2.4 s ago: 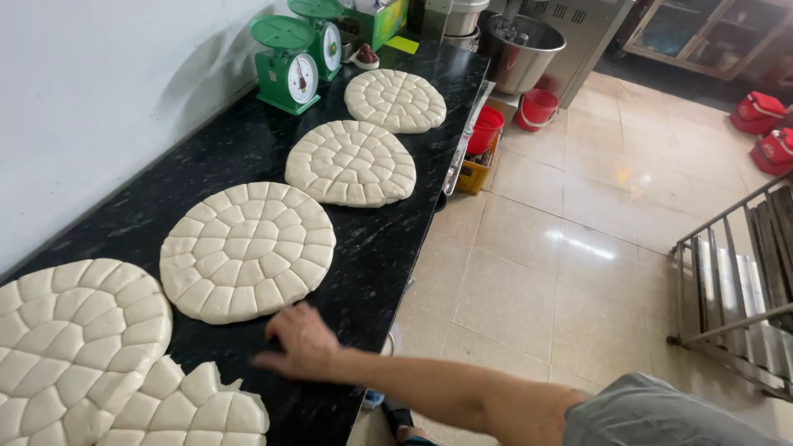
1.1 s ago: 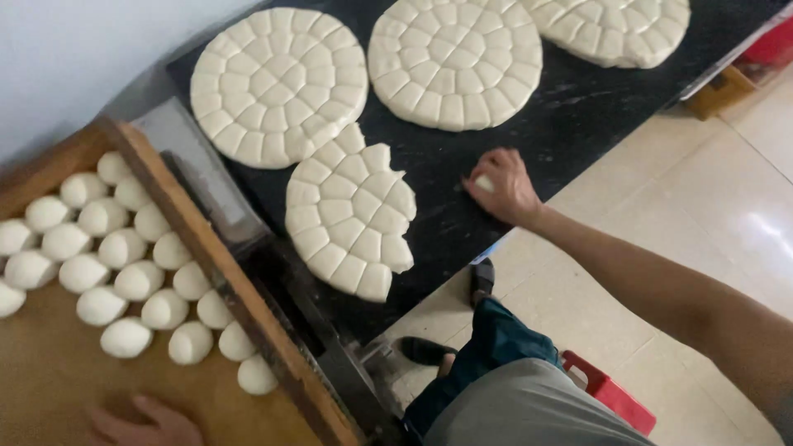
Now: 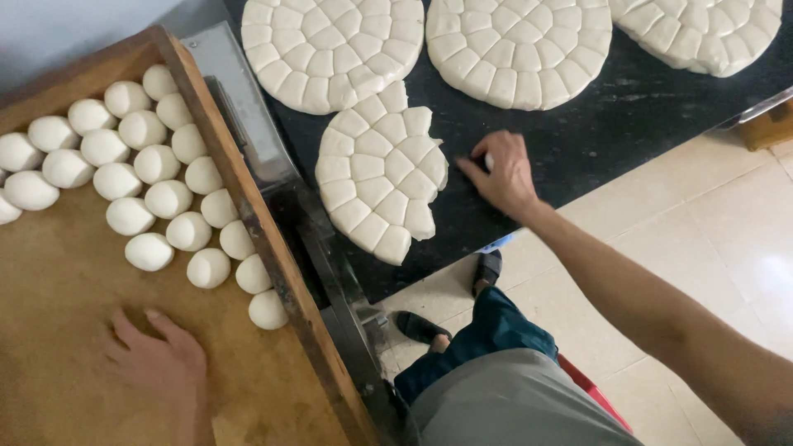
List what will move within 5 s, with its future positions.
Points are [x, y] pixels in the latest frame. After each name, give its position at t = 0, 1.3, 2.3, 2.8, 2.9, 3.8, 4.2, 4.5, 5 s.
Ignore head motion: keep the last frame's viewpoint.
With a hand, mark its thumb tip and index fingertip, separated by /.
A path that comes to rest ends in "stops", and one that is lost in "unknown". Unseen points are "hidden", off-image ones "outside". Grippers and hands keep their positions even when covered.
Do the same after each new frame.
white dough ball: [489, 162] [36, 194] [67, 205] stops
white dough ball: [434, 166] hidden [430, 158] [531, 166] [525, 174] [466, 205] [459, 174] [501, 160] [494, 140]
left hand: [152, 313]/[119, 311] [130, 315]/[81, 314] [144, 311]/[102, 313] [142, 313]/[105, 309] [140, 315]/[104, 310] [144, 316]/[104, 313] [142, 317]/[100, 313] [144, 316]/[107, 315] [146, 314]/[110, 315]
right hand: [463, 165]/[478, 160] [51, 209]/outside [414, 172]/[443, 177] [519, 155]/[544, 130] [514, 175]/[519, 158] [445, 207]/[453, 207] [433, 176]/[447, 172] [480, 155]/[490, 156] [470, 138]/[482, 138]

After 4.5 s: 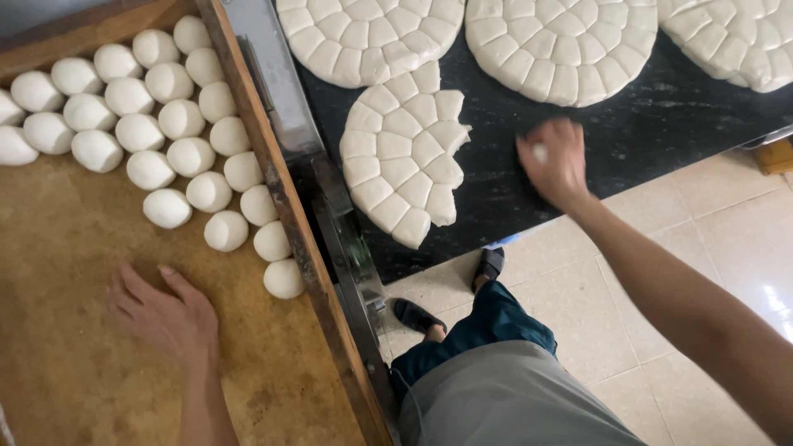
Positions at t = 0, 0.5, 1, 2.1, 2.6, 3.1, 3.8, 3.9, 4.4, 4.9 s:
white dough ball: [540, 152] [536, 131] [533, 125] [303, 172] [178, 240] stops
white dough ball: [451, 136] [451, 136] [451, 136] [451, 136] [451, 136] [458, 133] [547, 176] [543, 171] [530, 205] [530, 195]
left hand: [165, 270]/[127, 265] [167, 269]/[129, 266] [162, 270]/[128, 265] [153, 260]/[111, 254] [154, 261]/[113, 256] [163, 263]/[123, 257] [158, 271]/[123, 264] [161, 268]/[124, 263] stops
right hand: [522, 145]/[532, 147] [515, 125]/[527, 126] [510, 116]/[525, 113] [311, 204]/[285, 157] [195, 210]/[153, 190] [450, 132]/[464, 137] [538, 177]/[552, 132] [534, 173]/[537, 158] [514, 206]/[517, 200] [516, 192]/[523, 186]

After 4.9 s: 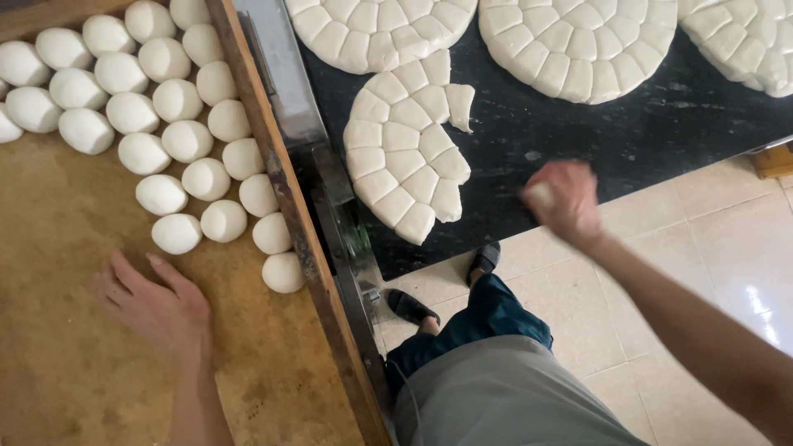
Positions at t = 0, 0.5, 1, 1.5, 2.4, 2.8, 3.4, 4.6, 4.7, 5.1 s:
white dough ball: [540, 195] [541, 180] [540, 153] [547, 124] [228, 251] stops
white dough ball: [452, 165] [452, 165] [452, 165] [452, 165] hidden hidden [490, 166] [578, 140] [576, 180] [570, 169]
white dough ball: [435, 141] [435, 141] [435, 141] [435, 141] hidden hidden [448, 153] [519, 153] stops
left hand: [157, 261]/[119, 252] [157, 260]/[123, 252] [154, 259]/[117, 247] [152, 261]/[118, 253] [137, 272]/[95, 260] [144, 277]/[105, 266] [145, 278]/[113, 265] [148, 280]/[119, 266] [148, 280]/[119, 261] [154, 273]/[127, 257]
right hand: [526, 190]/[534, 185] [524, 175]/[534, 170] [528, 150]/[536, 145] [531, 119]/[536, 118] [234, 274]/[163, 255] [406, 135]/[408, 123] [481, 167]/[505, 152] [558, 126]/[569, 126] [565, 171]/[565, 167] [555, 161]/[561, 158]

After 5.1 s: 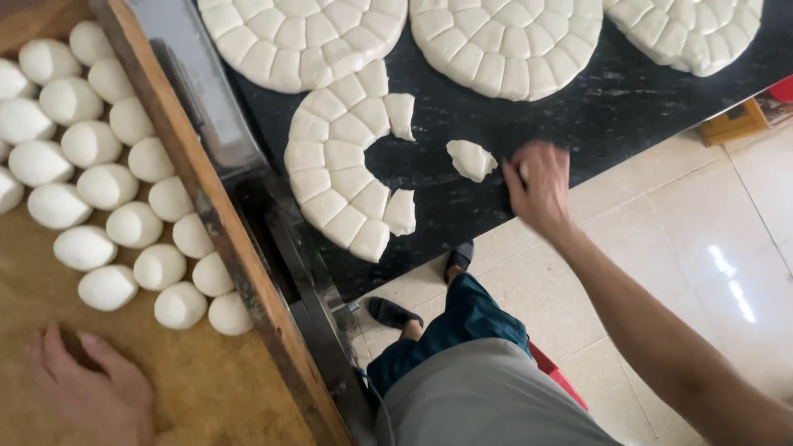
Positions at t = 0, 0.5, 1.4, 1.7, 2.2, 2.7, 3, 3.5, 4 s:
white dough ball: [524, 171] [534, 178] [525, 177] [536, 132] [556, 147] [350, 230] [241, 356] [249, 352] [249, 352]
white dough ball: [471, 160] [471, 160] [471, 160] [471, 160] [471, 160] [471, 160] [471, 160] [471, 160] [493, 183]
left hand: [90, 340]/[56, 327] [95, 333]/[63, 320] [95, 332]/[59, 320] [97, 331]/[64, 318] [94, 338]/[66, 328] [54, 339]/[10, 334] [54, 341]/outside [67, 354]/[28, 349] [73, 350]/[42, 339]
right hand: [507, 166]/[513, 163] [519, 175]/[522, 172] [511, 175]/[513, 171] [517, 122]/[525, 125] [535, 139]/[549, 140] [352, 280]/[319, 227] [240, 385]/[201, 371] [456, 131]/[452, 124] [479, 191]/[481, 177]

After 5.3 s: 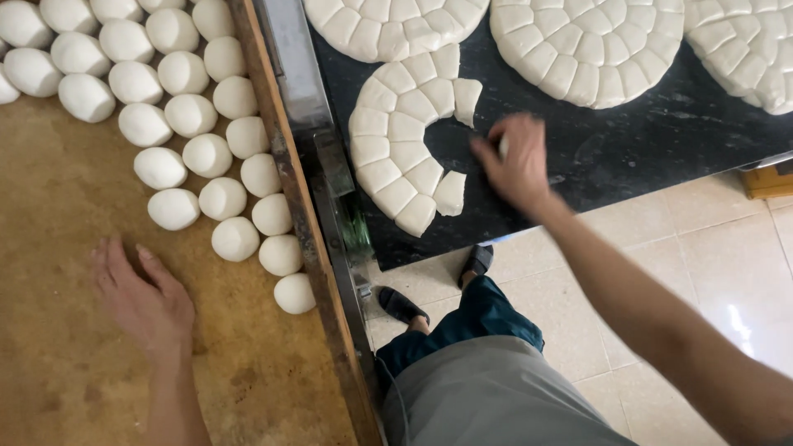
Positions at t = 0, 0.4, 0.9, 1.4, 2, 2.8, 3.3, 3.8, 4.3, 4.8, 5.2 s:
white dough ball: [504, 146] [527, 122] [519, 122] [531, 134] [307, 240] [251, 274] stops
white dough ball: [450, 193] [450, 193] [450, 193] [450, 193] [450, 193] [457, 192] [557, 167] [505, 212] [506, 203] [518, 198] [503, 186]
left hand: [146, 252]/[117, 237] [149, 253]/[121, 238] [146, 254]/[118, 238] [150, 251]/[123, 234] [141, 246]/[106, 234] [148, 249]/[118, 235] [148, 252]/[101, 234] stops
right hand: [477, 143]/[492, 137] [505, 115]/[522, 108] [496, 117]/[513, 110] [507, 125]/[523, 132] [312, 275]/[276, 237] [453, 194]/[468, 182] [544, 160]/[552, 161] [489, 213]/[493, 206] [488, 205]/[495, 201] [502, 198]/[509, 192] [483, 187]/[491, 183]

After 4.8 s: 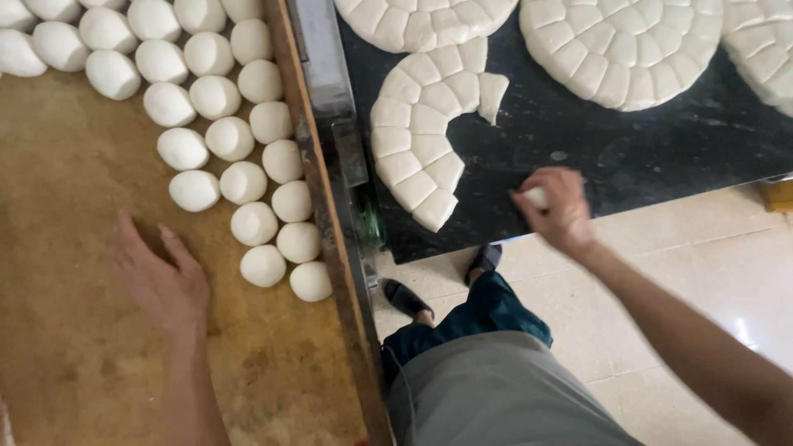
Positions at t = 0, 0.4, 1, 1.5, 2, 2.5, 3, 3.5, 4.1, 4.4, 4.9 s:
white dough ball: [535, 197] [521, 184] [561, 150] [315, 310] [327, 310] stops
white dough ball: [435, 209] [435, 209] [435, 209] [435, 209] [435, 209] [457, 214] [554, 137] [566, 149] [546, 107] [555, 169] [567, 156]
left hand: [167, 231]/[126, 214] [163, 232]/[122, 213] [163, 222]/[123, 209] [150, 227]/[119, 217] [167, 222]/[119, 208] [177, 224]/[140, 206] [174, 224]/[139, 203] stops
right hand: [519, 196]/[527, 190] [500, 184]/[509, 180] [547, 171]/[562, 136] [322, 334]/[284, 316] [448, 188]/[459, 182] [435, 223]/[455, 202] [540, 131]/[555, 118] [550, 145]/[564, 137] [521, 97]/[538, 92] [539, 163]/[548, 157] [550, 149]/[562, 142]

